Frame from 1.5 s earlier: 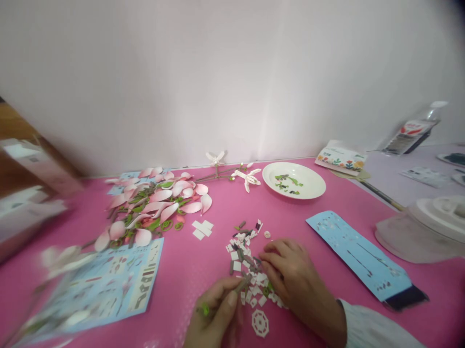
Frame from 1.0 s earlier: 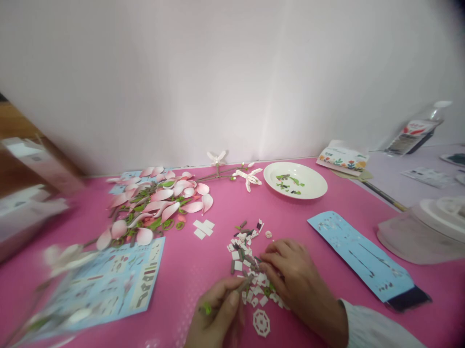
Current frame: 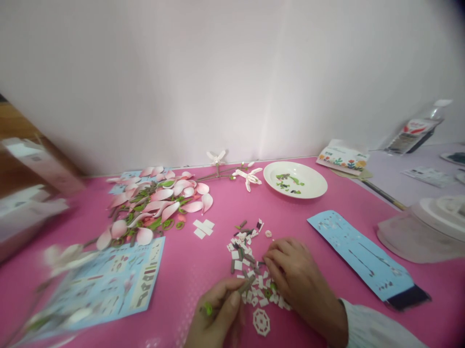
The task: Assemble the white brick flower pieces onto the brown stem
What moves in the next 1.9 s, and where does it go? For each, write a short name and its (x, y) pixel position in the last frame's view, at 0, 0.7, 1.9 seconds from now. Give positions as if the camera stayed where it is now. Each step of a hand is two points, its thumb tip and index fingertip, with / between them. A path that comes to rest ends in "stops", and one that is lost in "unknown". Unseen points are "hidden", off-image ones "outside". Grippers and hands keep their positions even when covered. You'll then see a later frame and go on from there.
right hand: (268, 257)/(265, 266) (267, 260)/(269, 268) (272, 293)/(269, 305)

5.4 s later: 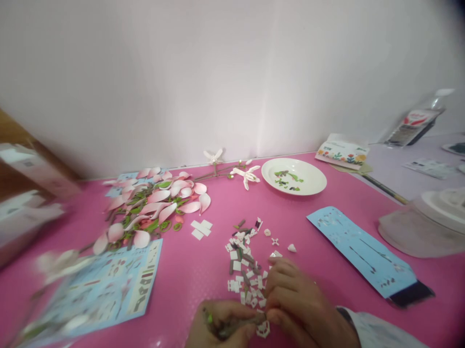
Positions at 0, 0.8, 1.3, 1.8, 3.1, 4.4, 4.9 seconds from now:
small brown connector piece: (262, 317) (263, 313) (266, 308) (263, 310) (263, 316) (265, 313) (265, 311)
right hand: (272, 311)/(273, 324) (271, 306)/(276, 316) (274, 301)/(277, 310) (269, 302)/(273, 314) (267, 317)/(270, 322) (269, 311)/(276, 319) (268, 311)/(275, 319)

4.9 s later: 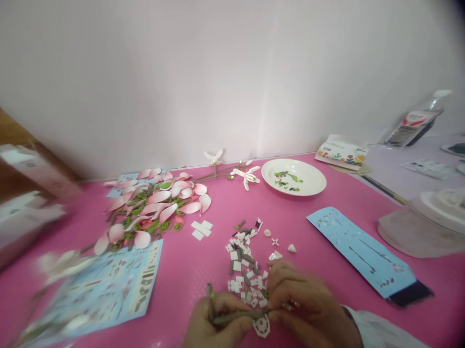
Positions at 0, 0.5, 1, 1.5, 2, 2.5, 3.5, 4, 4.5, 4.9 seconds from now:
brown brick stem with green tip: (232, 316) (232, 315) (231, 315) (233, 315) (228, 309) (226, 308) (226, 312) stops
small round white flower piece: (267, 233) (267, 233) hidden hidden hidden (269, 290) (269, 298) (270, 295) (270, 291) (270, 298)
small brown connector piece: (264, 310) (267, 308) (269, 305) (269, 305) (264, 295) (258, 298) (260, 301) (255, 301) (259, 299) (261, 303)
right hand: (268, 310)/(275, 318) (275, 257)/(268, 238) (271, 257)/(261, 240) (272, 259)/(257, 253) (271, 270)/(260, 264) (269, 294)/(266, 289) (266, 297)/(273, 301) (263, 312)/(264, 313) (270, 292)/(268, 293) (266, 298)/(265, 298)

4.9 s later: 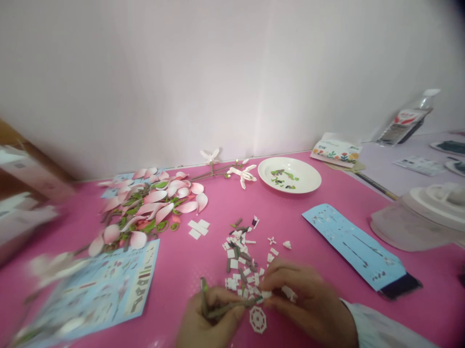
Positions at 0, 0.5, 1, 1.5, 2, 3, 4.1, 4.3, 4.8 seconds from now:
small round white flower piece: (266, 294) (265, 296) (263, 297) (265, 293) (264, 296) (264, 300) stops
right hand: (262, 295)/(262, 295) (261, 297)/(260, 297) (258, 298)/(260, 301) (261, 296)/(260, 292) (258, 302)/(261, 298) (259, 304)/(262, 303) (265, 316)/(258, 297) (261, 309)/(264, 308) (261, 316)/(260, 299)

